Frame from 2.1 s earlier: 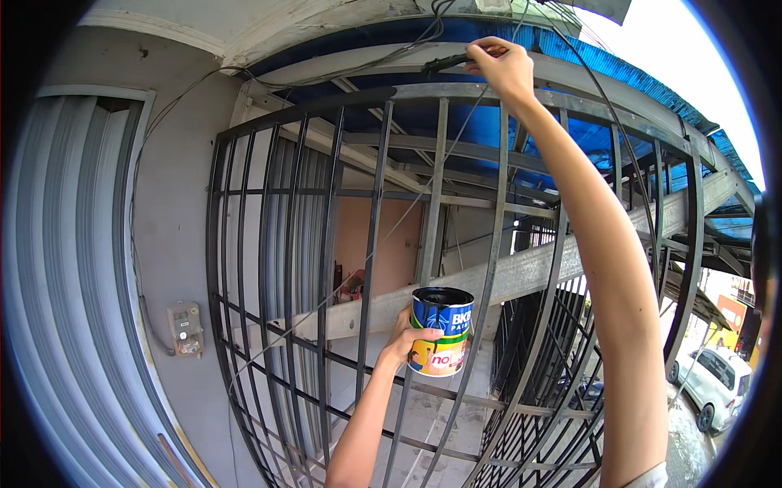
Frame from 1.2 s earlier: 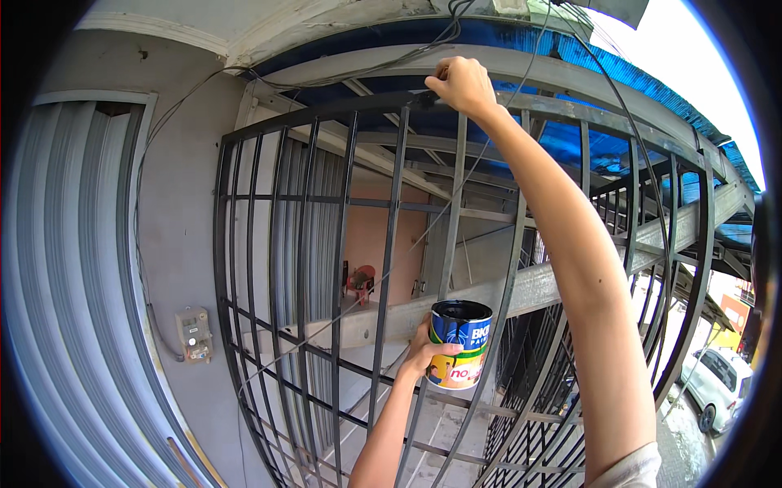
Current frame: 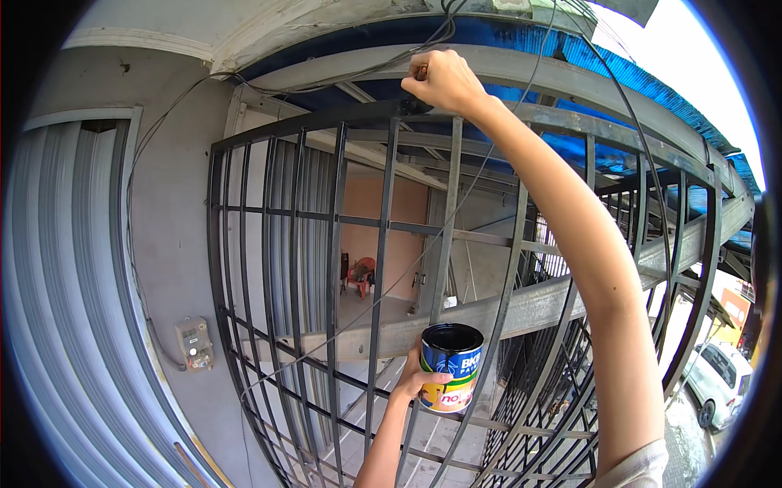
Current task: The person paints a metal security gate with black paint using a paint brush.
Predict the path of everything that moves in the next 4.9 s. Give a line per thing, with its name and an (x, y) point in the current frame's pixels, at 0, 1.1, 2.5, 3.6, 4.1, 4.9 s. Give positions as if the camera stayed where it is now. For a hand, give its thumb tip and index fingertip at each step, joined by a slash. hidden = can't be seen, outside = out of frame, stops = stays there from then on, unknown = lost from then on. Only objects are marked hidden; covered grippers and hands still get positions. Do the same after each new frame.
paint brush with orange-tipped handle: (417, 88) (442, 82) (424, 86) (482, 72) (493, 54) (515, 106)
left hand: (448, 377)/(447, 340) (442, 384)/(441, 344) (441, 385)/(440, 348) (438, 385)/(440, 350) stops
right hand: (410, 78)/(418, 76) (436, 70)/(443, 70) (419, 81)/(428, 83) (467, 61)/(477, 63) (496, 45)/(499, 46) (528, 105)/(527, 102)

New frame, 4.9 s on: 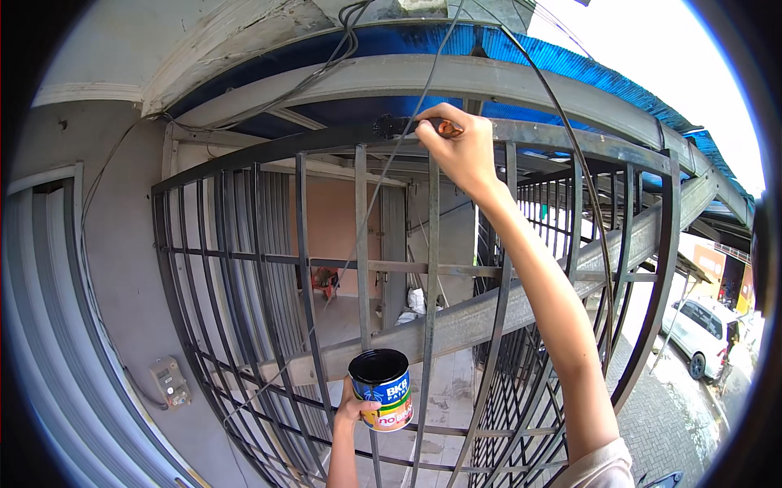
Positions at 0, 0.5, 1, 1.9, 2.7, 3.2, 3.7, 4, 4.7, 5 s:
open BKB paint can: (382, 390) (389, 392) (444, 365) (449, 304) (446, 292) (438, 294) (437, 293) (442, 292) stops
paint brush with orange-tipped handle: (418, 127) (478, 121) (461, 131) (510, 121) (433, 122) (441, 123) (471, 129) (473, 116) (481, 122) (545, 122)
left hand: (379, 405)/(379, 368) (395, 410)/(370, 350) (435, 392)/(419, 301) (455, 319)/(424, 256) (433, 300)/(446, 258) (419, 306)/(433, 259) (419, 301)/(434, 258) (426, 303)/(442, 259) stops
right hand: (432, 123)/(432, 119) (484, 117)/(487, 114) (475, 128)/(475, 125) (517, 115)/(515, 115) (438, 114)/(439, 114) (445, 117)/(447, 115) (477, 122)/(481, 121) (460, 110)/(477, 115) (493, 113)/(492, 111) (534, 108)/(544, 117)

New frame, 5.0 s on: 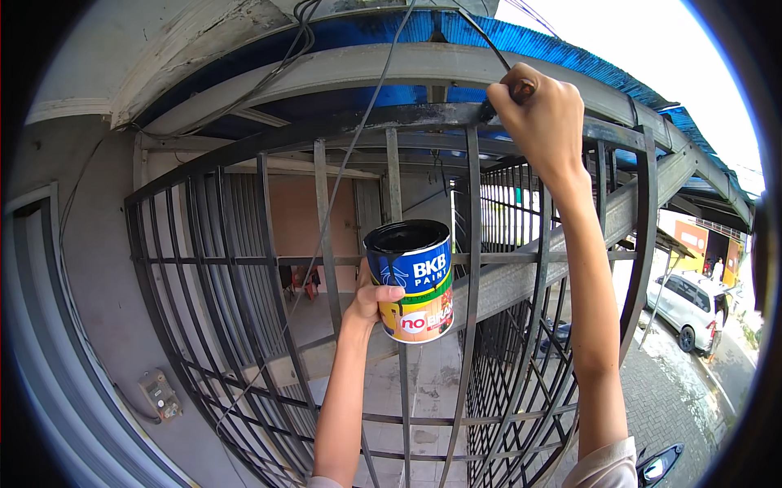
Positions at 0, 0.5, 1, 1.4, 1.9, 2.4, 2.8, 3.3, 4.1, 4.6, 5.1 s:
paint brush with orange-tipped handle: (503, 100) (407, 119) (405, 115) (413, 113) (473, 106) (453, 113) (444, 111) (512, 117) (437, 129) (404, 121) (488, 113)
right hand: (490, 86)/(503, 95) (410, 108)/(416, 110) (404, 104)/(410, 105) (412, 105)/(417, 106) (475, 93)/(484, 97) (460, 102)/(468, 103) (432, 102)/(452, 103) (488, 107)/(506, 110) (429, 119)/(449, 122) (404, 112)/(406, 110) (486, 97)/(496, 105)

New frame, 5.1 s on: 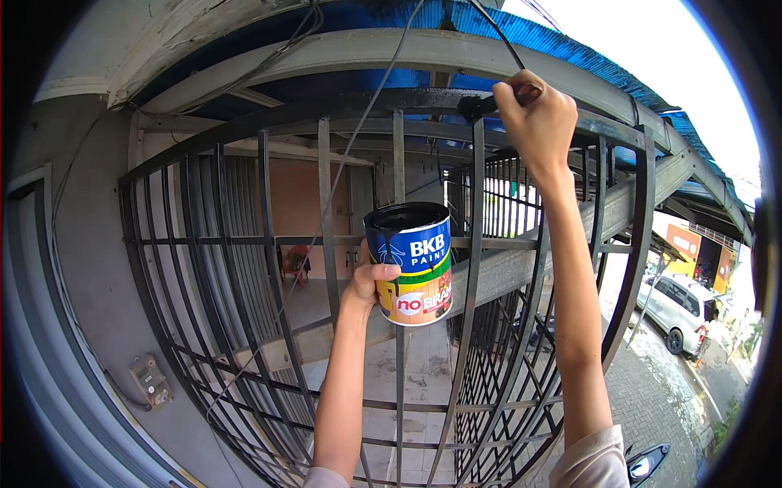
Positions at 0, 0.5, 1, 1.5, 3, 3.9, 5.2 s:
open BKB paint can: (411, 264) (405, 263) (405, 264) (405, 263) (408, 250) (423, 240) outside
paint brush with orange-tipped handle: (499, 101) (475, 96) (466, 104) (494, 127) (650, 268) (635, 318) outside
left hand: (394, 271)/(410, 232) (387, 270)/(407, 231) (386, 270)/(407, 232) (387, 268)/(405, 231) (383, 247)/(408, 217) (417, 234)/(426, 215) outside
right hand: (498, 85)/(507, 94) (483, 90)/(489, 92) (464, 102)/(477, 105) (485, 114)/(503, 115) (676, 306)/(673, 287) (661, 357)/(657, 340) outside

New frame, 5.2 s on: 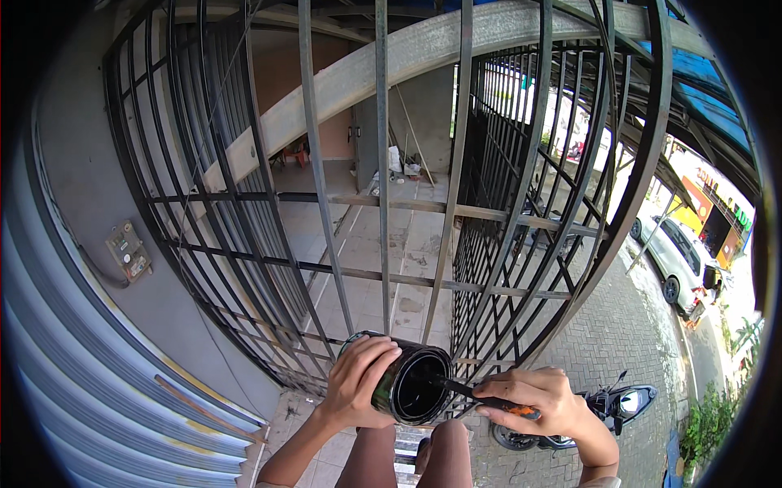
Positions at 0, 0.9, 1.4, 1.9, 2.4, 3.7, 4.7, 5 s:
open BKB paint can: (397, 379) (406, 382) (406, 376) (410, 355) (437, 320) (469, 151) (473, 170) (477, 174)
paint brush with orange-tipped handle: (474, 394) (462, 373) (447, 367) (454, 351) (478, 320) hidden hidden hidden
left hand: (408, 399)/(398, 350) (408, 407)/(388, 346) (413, 404)/(388, 342) (426, 385)/(393, 322) (450, 357)/(421, 285) (459, 149)/(474, 127) (464, 183)/(469, 146) (476, 189)/(469, 142)
right hand: (484, 411)/(485, 391) (485, 354)/(478, 356) (479, 347)/(472, 351) (490, 335)/(482, 336) (524, 308)/(513, 309) unknown

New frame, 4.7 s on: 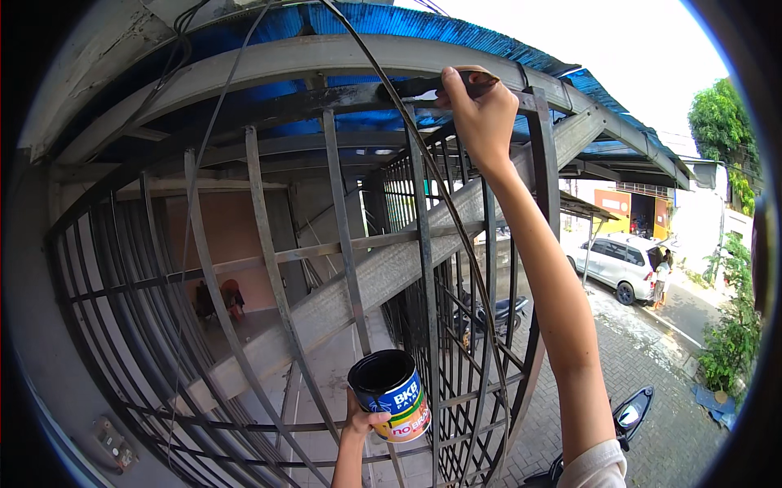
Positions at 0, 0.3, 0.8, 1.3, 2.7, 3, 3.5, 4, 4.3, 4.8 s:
paint brush with orange-tipped handle: (434, 84) (467, 76) (417, 80) (402, 89) (558, 113) (559, 106) (596, 163) (571, 89) (562, 102) (586, 107)
right hand: (448, 69)/(447, 79) (486, 63)/(481, 71) (444, 65)/(440, 69) (422, 73)/(415, 76) (574, 104)/(572, 110) (557, 100)/(563, 100) (605, 145)/(608, 160) (587, 90)/(588, 97) (575, 97)/(573, 105) (605, 102)/(600, 106)

